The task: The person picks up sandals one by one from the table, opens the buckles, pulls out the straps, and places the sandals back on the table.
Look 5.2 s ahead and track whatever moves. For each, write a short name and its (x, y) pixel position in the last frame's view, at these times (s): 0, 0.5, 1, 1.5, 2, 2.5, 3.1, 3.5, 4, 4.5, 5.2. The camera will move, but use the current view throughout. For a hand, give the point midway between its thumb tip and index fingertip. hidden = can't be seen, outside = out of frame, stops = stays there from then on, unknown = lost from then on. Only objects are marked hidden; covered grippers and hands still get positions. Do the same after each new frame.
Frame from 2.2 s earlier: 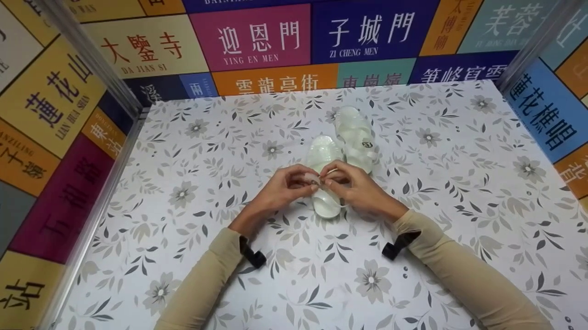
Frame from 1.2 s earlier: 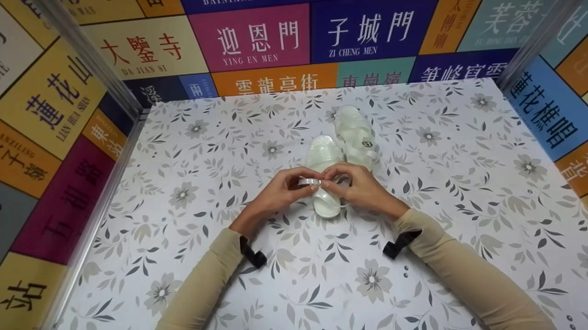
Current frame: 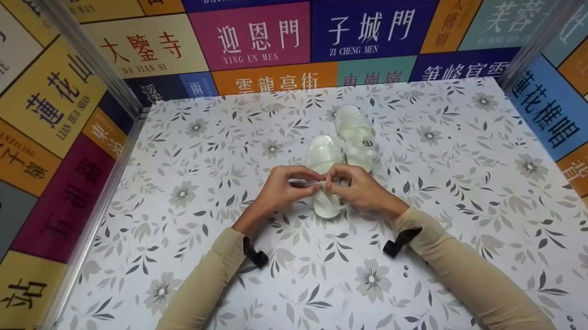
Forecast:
right hand: (332, 182) (331, 180) (332, 183) (330, 182) (329, 184) (331, 183) (336, 179) (333, 178) (335, 165) (348, 155) (346, 163)

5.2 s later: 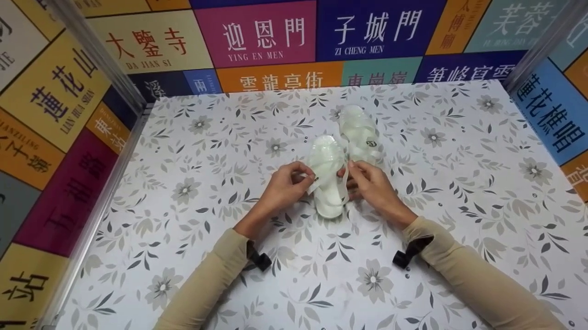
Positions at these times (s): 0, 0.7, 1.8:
pale green buckle sandal: (328, 176) (322, 165) (313, 141)
left hand: (320, 174) (315, 164) (309, 138)
right hand: (350, 163) (342, 160) (325, 135)

